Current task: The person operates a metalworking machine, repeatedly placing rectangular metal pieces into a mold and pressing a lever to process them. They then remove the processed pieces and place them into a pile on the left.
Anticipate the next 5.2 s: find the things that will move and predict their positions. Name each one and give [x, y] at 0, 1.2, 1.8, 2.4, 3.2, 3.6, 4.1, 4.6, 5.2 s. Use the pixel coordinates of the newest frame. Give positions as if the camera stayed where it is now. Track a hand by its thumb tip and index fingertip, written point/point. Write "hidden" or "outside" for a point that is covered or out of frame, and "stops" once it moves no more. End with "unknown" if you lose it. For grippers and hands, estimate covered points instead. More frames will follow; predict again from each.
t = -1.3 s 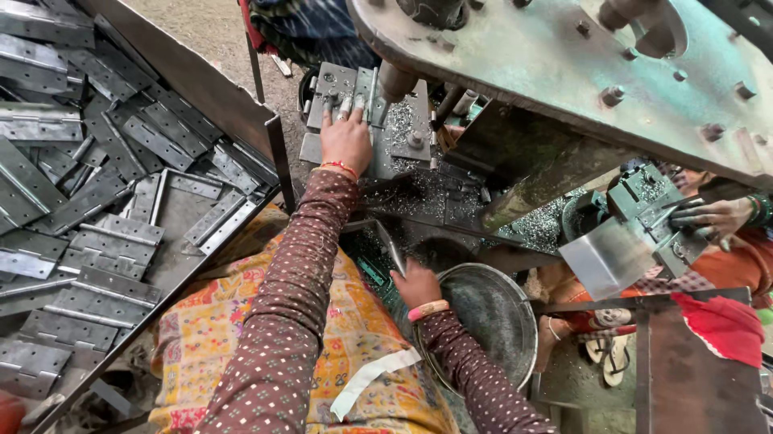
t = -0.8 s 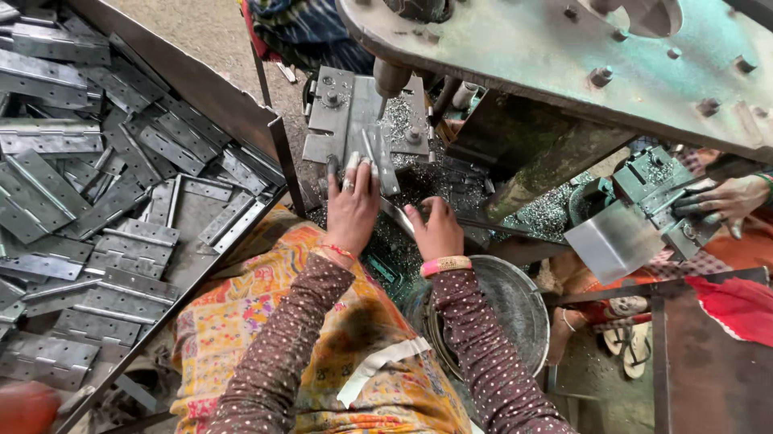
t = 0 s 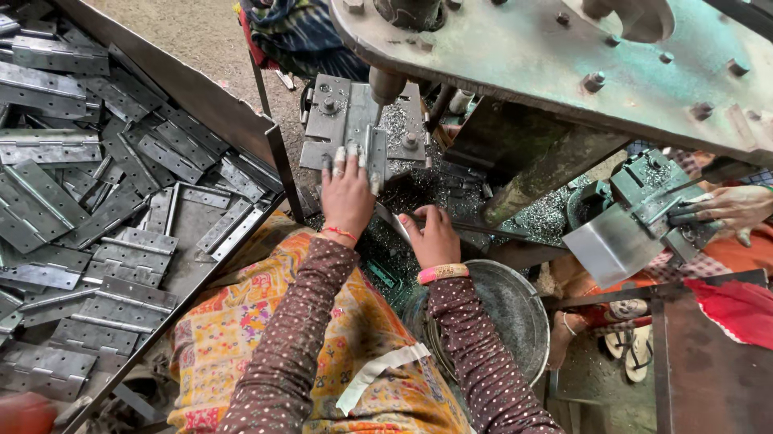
metal machine lever: [393, 221] [393, 224] [392, 227] [400, 231] [400, 232] [397, 229] [398, 245] stops
steel hinge with holes: [367, 154] [363, 122] [362, 104] [371, 98] [371, 98] [371, 98] [371, 98] hidden hidden
steel hinge with holes: hidden hidden hidden hidden [252, 158] [371, 151] [372, 148] [367, 134] [372, 123]
left hand: [368, 174]/[355, 156] [364, 160]/[361, 155] [358, 140]/[356, 137] [215, 229]/[193, 210] [258, 180]/[256, 157] [374, 183]/[373, 161] [362, 178]/[359, 174] [365, 166]/[361, 159] [367, 162]/[365, 156]
right hand: [401, 215]/[421, 211] [399, 253]/[416, 243] [397, 254]/[415, 248] [406, 257]/[426, 253] [404, 259]/[423, 252] [400, 256]/[419, 250] [402, 270]/[416, 266] [399, 271]/[415, 267] [395, 275]/[410, 271]

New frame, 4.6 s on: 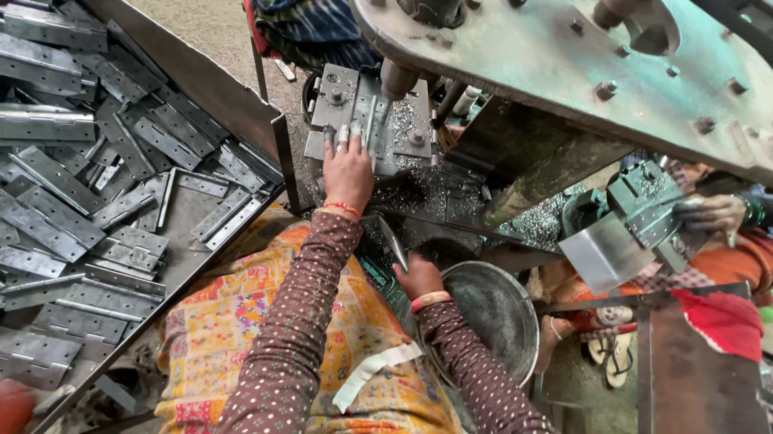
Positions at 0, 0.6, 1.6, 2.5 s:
metal machine lever: [393, 241] [393, 242] [401, 220] [390, 213]
steel hinge with holes: [370, 124] [375, 114] [379, 167] [371, 141]
left hand: [366, 157]/[362, 150] [368, 153]/[366, 147] [368, 186]/[368, 170] [376, 157]/[361, 147]
right hand: [394, 264]/[410, 260] [390, 268]/[405, 265] [408, 208]/[426, 208] [397, 224]/[419, 218]

